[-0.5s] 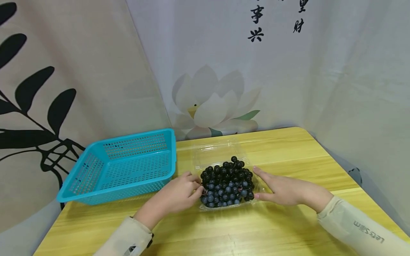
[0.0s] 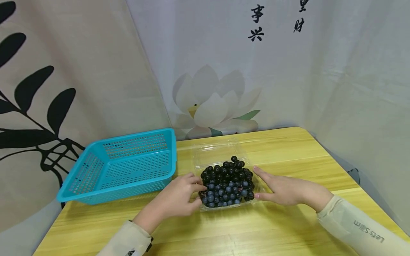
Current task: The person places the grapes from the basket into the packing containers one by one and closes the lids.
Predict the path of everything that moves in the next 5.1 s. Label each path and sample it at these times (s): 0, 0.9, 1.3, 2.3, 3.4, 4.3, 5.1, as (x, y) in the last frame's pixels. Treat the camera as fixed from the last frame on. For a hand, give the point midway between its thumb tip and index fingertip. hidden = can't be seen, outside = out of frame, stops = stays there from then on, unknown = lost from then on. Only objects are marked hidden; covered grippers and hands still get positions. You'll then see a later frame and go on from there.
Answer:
left hand: (200, 193) (201, 190) (199, 192) (201, 193) (197, 187) (195, 186) (195, 191)

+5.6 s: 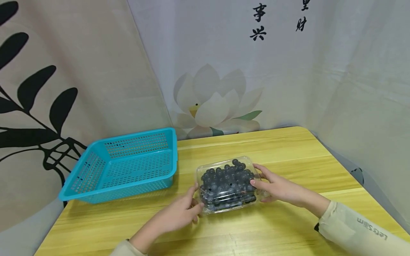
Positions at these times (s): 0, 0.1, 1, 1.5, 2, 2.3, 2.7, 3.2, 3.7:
clear plastic clamshell container of dark grapes: (227, 186) (227, 185) (225, 174) (225, 174) (224, 174) (224, 173) (224, 172) (224, 167) (223, 157)
left hand: (199, 192) (199, 193) (191, 183) (197, 193) (198, 196) (198, 196) (198, 195) (197, 189) (199, 177)
right hand: (248, 172) (248, 172) (251, 172) (251, 186) (250, 189) (250, 189) (250, 188) (248, 183) (246, 171)

